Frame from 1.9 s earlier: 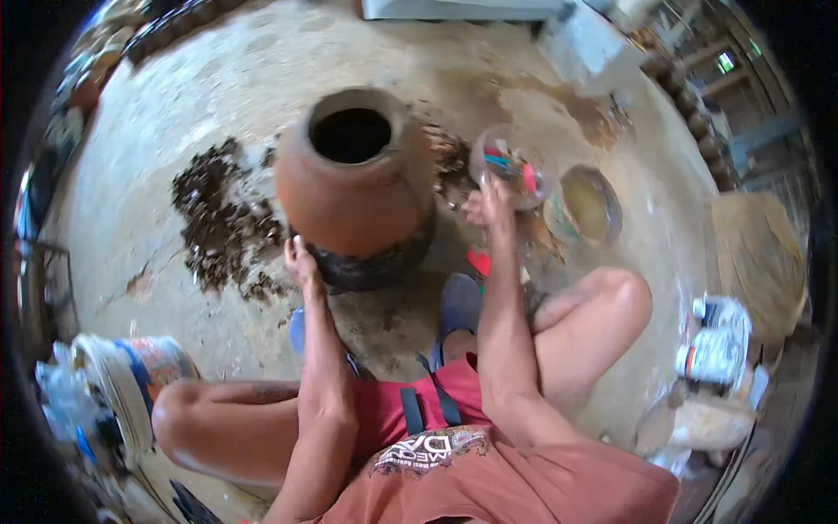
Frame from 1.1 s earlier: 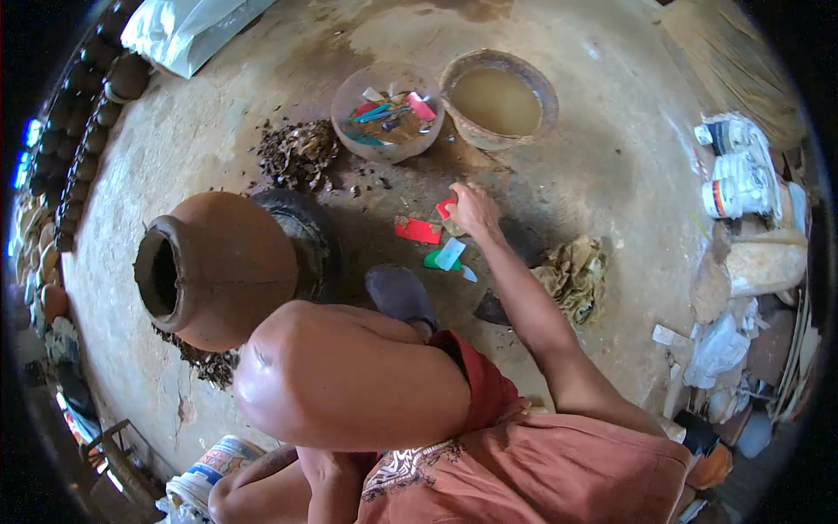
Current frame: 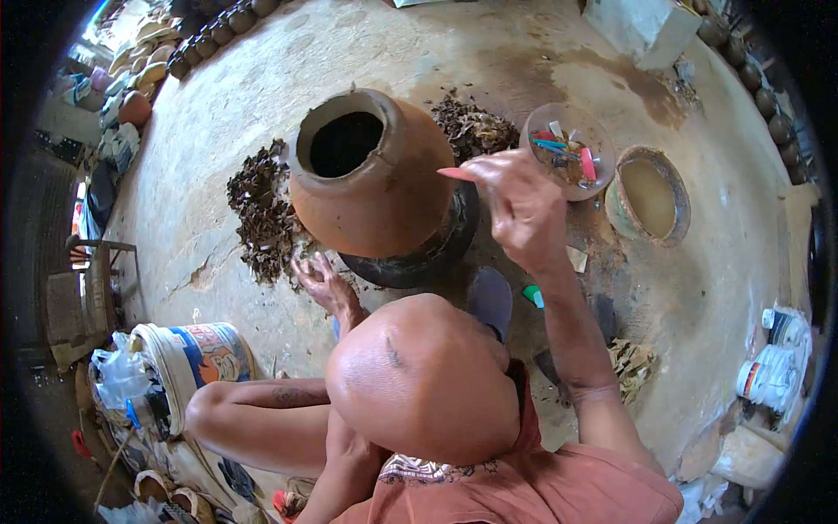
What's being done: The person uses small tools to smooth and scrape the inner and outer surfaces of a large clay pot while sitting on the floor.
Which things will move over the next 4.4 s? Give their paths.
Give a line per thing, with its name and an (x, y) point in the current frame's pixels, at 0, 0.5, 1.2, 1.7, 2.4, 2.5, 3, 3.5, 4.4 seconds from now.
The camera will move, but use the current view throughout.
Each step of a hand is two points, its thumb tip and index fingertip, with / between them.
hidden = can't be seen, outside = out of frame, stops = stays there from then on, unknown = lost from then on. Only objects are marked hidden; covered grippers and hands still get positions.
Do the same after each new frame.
large brown clay pot: (371, 174) (363, 174) (363, 175) (366, 171) (335, 174) (335, 174) (363, 172) stops
small red plastic scraper: (457, 174) (393, 189) (397, 180) (431, 234) (446, 247) (437, 244) (401, 247) (415, 256) (425, 212)
black round pottery turntable: (426, 249) hidden hidden (456, 201) (424, 224) (424, 224) (443, 220) (450, 217) (413, 263)
left hand: (318, 253)/(289, 262) (447, 232)/(329, 214) (440, 229)/(324, 217) (421, 245)/(341, 232) (324, 274)/(293, 257) (320, 259)/(270, 241) (369, 238)/(278, 192) (364, 235)/(281, 191) (296, 237)/(248, 217)
right hand: (488, 184)/(479, 146) (424, 209)/(397, 189) (423, 222)/(396, 201) (442, 265)/(423, 250) (451, 249)/(456, 238) (442, 248)/(451, 236) (403, 241)/(410, 236) (423, 256)/(427, 243) (434, 208)/(437, 197)

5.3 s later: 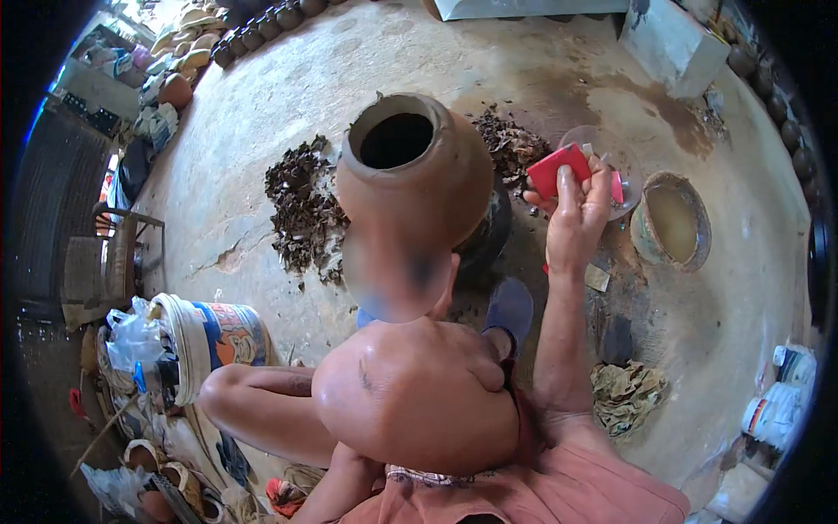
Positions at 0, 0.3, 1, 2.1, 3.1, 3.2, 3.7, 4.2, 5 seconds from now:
small red plastic scraper: (558, 172) (469, 190) (429, 208) (454, 271) (446, 243) (453, 242) (435, 244) (447, 267) (449, 221)
black round pottery turntable: (482, 238) (429, 266) hidden (490, 226) (497, 227) (494, 226) (494, 228) (496, 227) (489, 201)
left hand: (447, 257)/(375, 224) (399, 250)/(324, 225) (464, 234)/(358, 215) (460, 265)/(387, 239) (406, 241)/(324, 194) (405, 241)/(324, 195) (380, 238)/(317, 201) (295, 253)/(276, 241) (400, 241)/(330, 204)
right hand: (563, 165)/(570, 148) (492, 198)/(486, 180) (448, 227)/(427, 208) (472, 282)/(458, 269) (446, 241)/(453, 239) (443, 242)/(452, 241) (446, 247)/(448, 230) (453, 271)/(456, 262) (458, 222)/(458, 221)

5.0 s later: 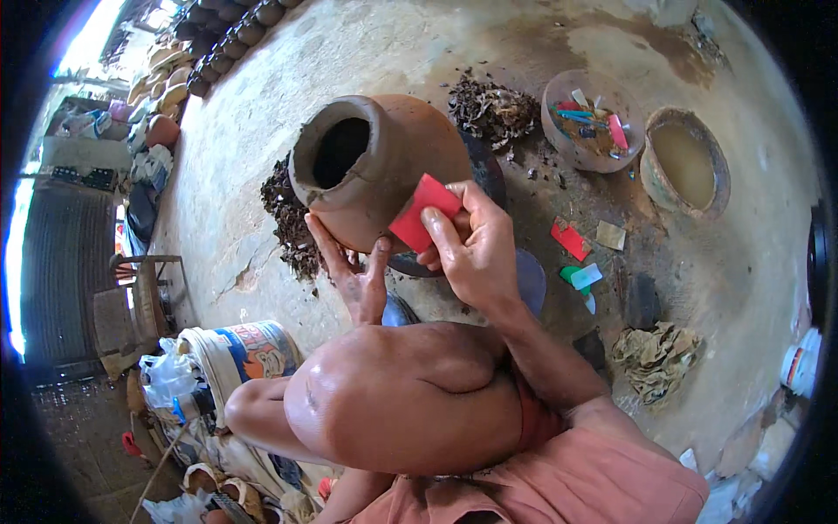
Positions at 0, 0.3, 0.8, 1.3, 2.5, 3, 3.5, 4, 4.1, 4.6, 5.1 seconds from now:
large brown clay pot: (377, 170) (376, 166) (377, 162) (377, 162) (375, 173) (368, 176) (364, 175) (367, 173) (367, 172) (361, 172) (354, 170)
small red plastic scraper: (424, 212) (410, 186) (327, 209) (346, 290) (377, 88) (354, 127) (343, 135) (337, 145) (335, 148) (336, 162) (341, 158)
black round pottery turntable: (474, 177) (427, 255) hidden hidden hidden hidden hidden hidden hidden hidden hidden
left hand: (387, 239)/(312, 216) (399, 235)/(320, 214) (378, 241)/(319, 221) (311, 274)/(312, 254) (330, 194)/(297, 172) (326, 174)/(318, 152) (326, 174)/(321, 149) (313, 156)/(326, 132) (311, 149)/(330, 127) (331, 111)/(351, 86) (298, 108)/(306, 90)
right hand: (433, 213)/(435, 210) (411, 182)/(414, 175) (331, 210)/(331, 188) (349, 274)/(346, 261) (381, 78)/(388, 62) (357, 128)/(369, 124) (350, 145)/(353, 140) (351, 150)/(343, 148) (353, 152)/(343, 150) (361, 159)/(344, 159) (361, 145)/(345, 152)

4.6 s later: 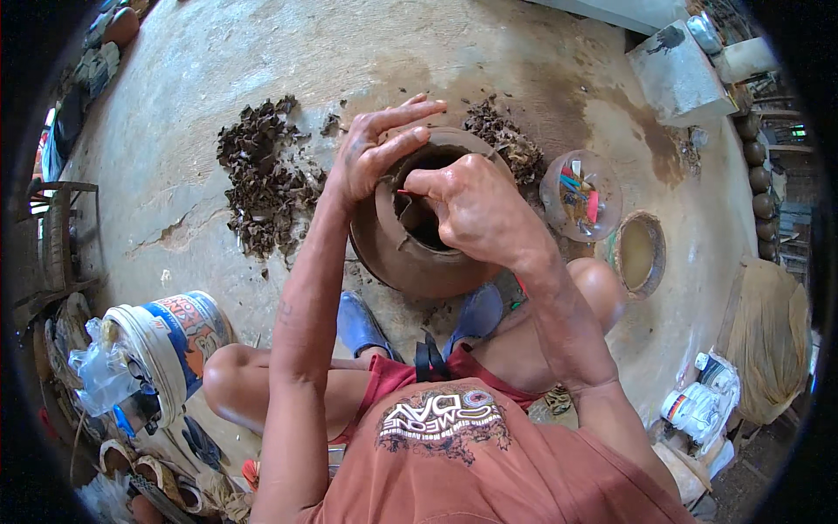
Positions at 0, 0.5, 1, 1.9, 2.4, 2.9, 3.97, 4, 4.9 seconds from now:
large brown clay pot: (429, 215) (424, 211) (424, 211) (436, 209) (442, 210) (443, 207) (440, 211) (439, 212) (441, 232)
small red plastic scraper: (406, 193) (437, 209) (449, 170) (403, 196) (410, 203) (431, 189) (404, 191) (404, 193) (437, 153)
left hand: (426, 134)/(441, 105) (401, 117)/(394, 82) (304, 221)/(291, 207) (379, 187)/(379, 159) (418, 140)/(420, 115) (363, 120)/(356, 104) (384, 183)/(392, 148) (386, 180)/(396, 147) (425, 184)/(386, 108)
right hand: (440, 205)/(417, 194) (467, 207)/(444, 204) (454, 167)/(463, 161) (425, 206)/(415, 199) (439, 212)/(421, 203) (449, 197)/(439, 193) (436, 208)/(411, 191) (434, 209)/(411, 194) (456, 149)/(442, 134)

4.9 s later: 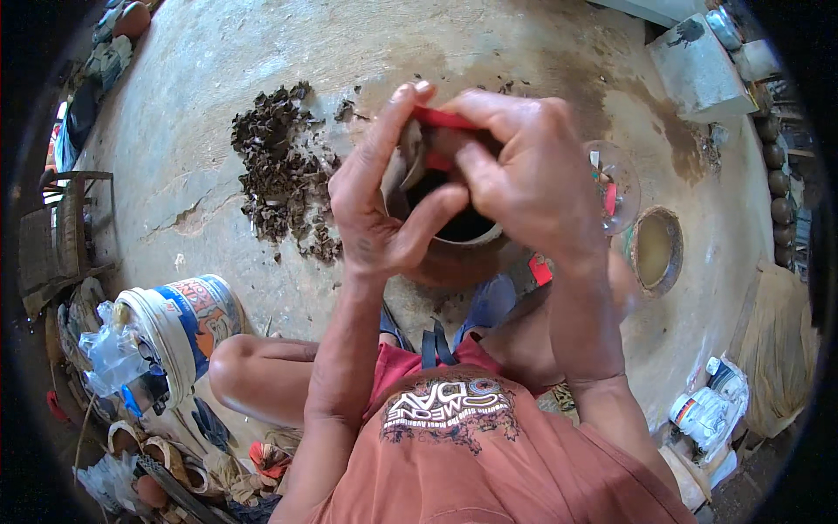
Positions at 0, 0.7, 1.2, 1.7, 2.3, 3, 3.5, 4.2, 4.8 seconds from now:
large brown clay pot: (445, 216) (438, 201) (442, 199) (447, 201) (437, 199) (436, 197) (441, 195) stops
small red plastic scraper: (443, 135) (433, 151) (412, 171) (410, 196) (414, 178) (419, 157) (436, 204) (411, 168) (419, 195)
left hand: (428, 166)/(388, 89) (398, 192)/(383, 152) (382, 165)/(396, 135) (418, 118)/(444, 114) (362, 162)/(370, 131) (391, 178)/(388, 139) (387, 153)/(398, 121) (388, 165)/(396, 131) (422, 123)/(440, 101)
right hand: (462, 131)/(448, 115) (432, 162)/(442, 164) (424, 178)/(421, 174) (429, 200)/(427, 197) (454, 153)/(462, 152) (435, 170)/(430, 163) (448, 194)/(439, 188) (426, 180)/(426, 175) (452, 205)/(429, 201)

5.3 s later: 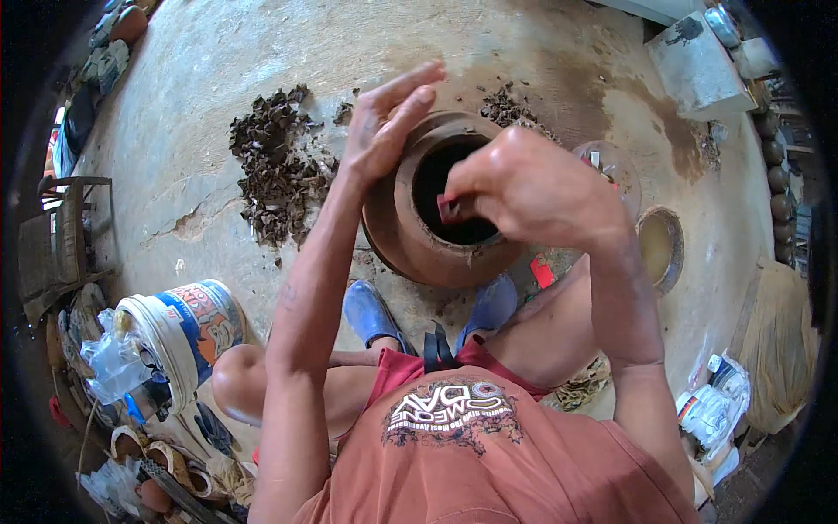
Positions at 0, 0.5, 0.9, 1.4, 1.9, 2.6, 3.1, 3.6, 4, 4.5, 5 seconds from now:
small red plastic scraper: (448, 208) (472, 132) (441, 159) (417, 194) (424, 199) (419, 181) (414, 203) (431, 225) (434, 152) (412, 184) (419, 215)
left hand: (445, 103)/(450, 76) (288, 117)/(294, 102) (393, 208)/(378, 170) (398, 176)/(412, 143) (403, 129)/(406, 112) (388, 181)/(399, 146) (408, 150)/(430, 127) (401, 118)/(417, 100) (384, 204)/(379, 165) (385, 180)/(396, 145) (405, 130)/(430, 118)
right hand: (473, 203)/(451, 194) (462, 133)/(475, 120) (444, 174)/(453, 172) (435, 208)/(442, 206) (442, 202)/(452, 200) (436, 195)/(435, 191) (437, 210)/(440, 207) (460, 217)/(447, 212) (447, 177)/(447, 167) (437, 194)/(434, 191) (452, 215)/(442, 211)

